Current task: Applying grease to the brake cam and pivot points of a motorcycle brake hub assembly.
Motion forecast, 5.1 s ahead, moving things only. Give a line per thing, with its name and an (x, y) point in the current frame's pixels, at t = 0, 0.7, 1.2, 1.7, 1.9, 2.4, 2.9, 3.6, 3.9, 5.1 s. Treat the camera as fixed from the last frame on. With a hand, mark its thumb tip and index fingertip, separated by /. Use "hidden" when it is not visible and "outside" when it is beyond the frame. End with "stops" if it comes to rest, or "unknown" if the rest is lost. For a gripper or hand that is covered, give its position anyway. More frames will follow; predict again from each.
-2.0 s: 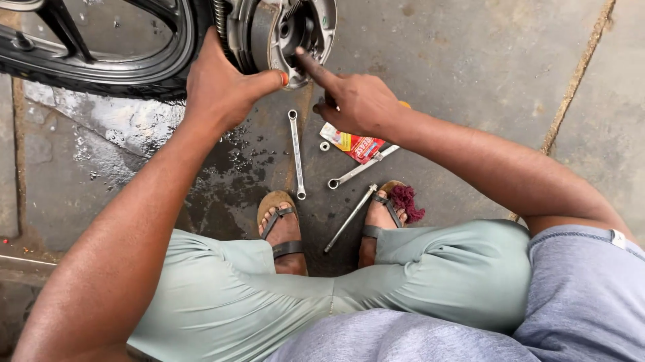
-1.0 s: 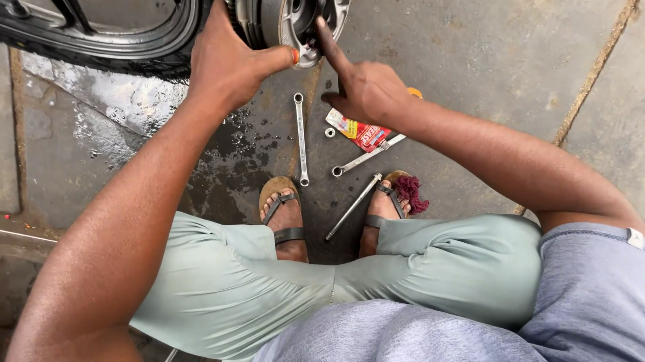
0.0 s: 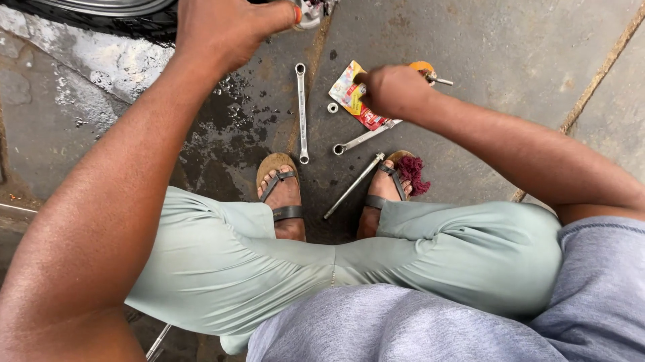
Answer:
silver drum brake hub assembly: (307, 10) outside outside outside outside outside outside outside outside hidden
red and yellow grease pouch: (358, 96) (362, 96) (337, 83) (382, 57) (384, 47) (394, 50) (390, 52) (392, 52) (396, 44) (324, 112)
small whitish pouch cap: hidden hidden hidden outside outside outside outside outside outside (374, 59)
left hand: (294, 21)/(263, 16) (291, 20)/outside (283, 14)/outside (277, 8)/outside (272, 0)/outside outside outside outside outside (339, 77)/(333, 69)
right hand: (364, 96)/(356, 78) (381, 118)/(366, 100) (354, 87)/(356, 69) outside outside outside outside (426, 4)/outside outside (363, 57)/(365, 6)

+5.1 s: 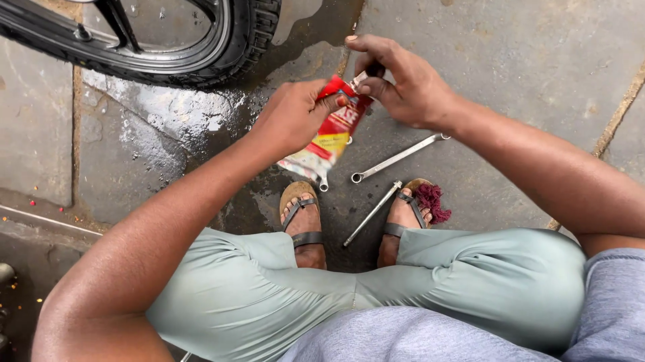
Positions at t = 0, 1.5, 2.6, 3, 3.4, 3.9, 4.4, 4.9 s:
red and yellow grease pouch: (328, 131) (312, 89) (347, 80) (345, 95) (344, 117) (333, 117) (325, 124) (321, 146)
small whitish pouch cap: (360, 80) hidden hidden hidden hidden (387, 57) (380, 50) (358, 98)
left hand: (342, 101)/(338, 95) (311, 56)/(314, 61) (351, 92)/(345, 71) (350, 86)/(344, 76) (349, 89)/(341, 81) (341, 87)/(331, 86) (334, 93)/(323, 95) (336, 118)/(328, 109)
right hand: (361, 83)/(359, 41) (355, 120)/(349, 93) (355, 86)/(351, 72) (356, 83)/(350, 75) (354, 90)/(351, 81) (366, 83)/(357, 34) (372, 70)/(367, 21) (355, 116)/(342, 40)

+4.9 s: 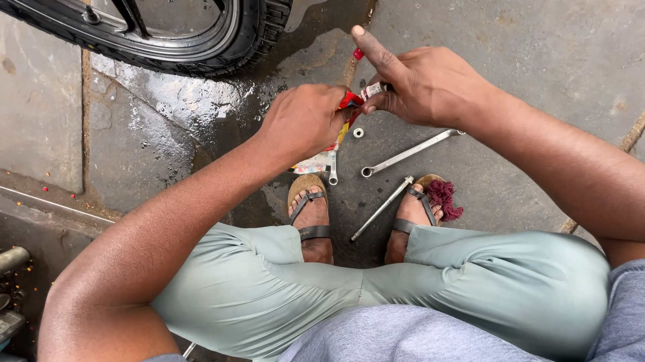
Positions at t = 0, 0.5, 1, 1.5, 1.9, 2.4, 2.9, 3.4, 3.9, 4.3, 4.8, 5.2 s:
silver drum brake hub assembly: hidden hidden hidden outside outside outside (368, 23) (357, 14) (347, 10) (351, 18) (355, 28) (353, 31)
red and yellow grease pouch: (333, 139) (339, 137) (414, 45) (467, 18) stops
small whitish pouch cap: (374, 90) (373, 99) (457, 13) outside outside outside outside outside outside outside outside hidden
left hand: (351, 111)/(342, 102) (357, 113)/(343, 110) (360, 124)/(338, 53) (360, 177)/(345, 115) (328, 139)/(320, 89) (329, 137)/(321, 86) (348, 99)/(319, 38) (352, 79)/(293, 48) (337, 80)/(286, 43) (344, 96)/(304, 49) (335, 96)/(304, 60) (341, 103)/(303, 61)
right hand: (371, 110)/(361, 29) (381, 91)/(380, 46) (457, 14)/(461, 16) outside outside outside (418, 15)/outside outside (444, 43)/outside (414, 34)/outside outside (370, 27)/outside

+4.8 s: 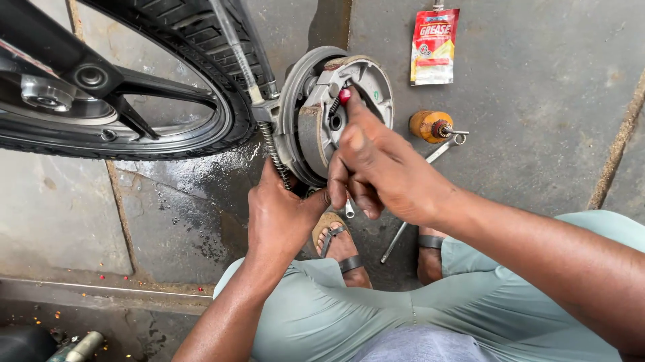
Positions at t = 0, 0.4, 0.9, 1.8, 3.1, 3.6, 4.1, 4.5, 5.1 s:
silver drum brake hub assembly: (335, 119) (334, 122) (331, 116) (328, 115) (325, 113) (321, 114) (322, 117) (319, 118) (316, 118)
left hand: (333, 188)/(299, 161) (339, 194)/(298, 162) (340, 194)/(297, 161) (337, 192)/(294, 156) (334, 193)/(294, 159) (332, 193)/(290, 160) (335, 193)/(291, 158) (332, 193)/(286, 159) (329, 192)/(286, 155)
right hand: (352, 131)/(341, 88) (347, 153)/(352, 98) (350, 167)/(353, 78) (352, 158)/(340, 89) (357, 146)/(343, 88) (358, 162)/(333, 112) (356, 139)/(341, 83) (358, 145)/(342, 85) (356, 151)/(333, 103)

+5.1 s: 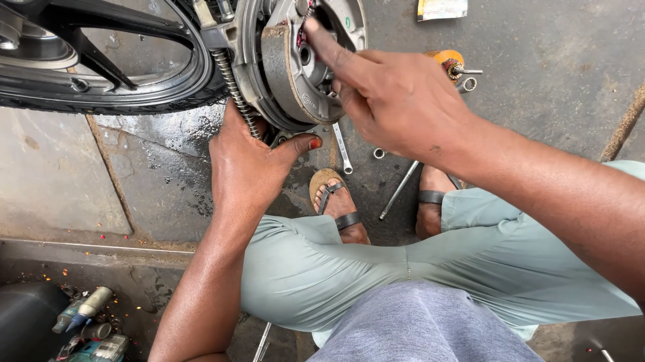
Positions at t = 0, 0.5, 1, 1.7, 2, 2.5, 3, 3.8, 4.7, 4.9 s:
silver drum brake hub assembly: (300, 52) (296, 55) (298, 60) (302, 75) (306, 81) (306, 84) (300, 87) (299, 97) (300, 104) (299, 104)
right hand: (346, 89)/(316, 24) (346, 90)/(317, 43) (345, 58)/(343, 63) (385, 109)/(339, 49) (378, 128)/(332, 55) (388, 125)/(345, 90) (370, 110)/(346, 90) (391, 91)/(370, 81) (378, 94)/(356, 88) (377, 94)/(354, 88)

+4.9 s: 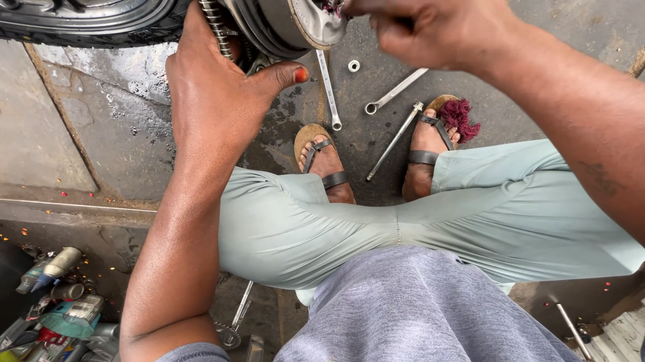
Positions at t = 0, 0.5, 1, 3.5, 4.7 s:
silver drum brake hub assembly: (290, 16) (293, 17) (292, 17) outside outside
maroon thread rag: (460, 118) (460, 118) (460, 118) (460, 118) outside
left hand: (304, 71)/(239, 7) (306, 69)/(240, 4) (303, 70)/(240, 6) (309, 53)/outside outside
right hand: (383, 18)/(356, 7) (377, 26)/(371, 20) (380, 36)/(380, 21) outside outside

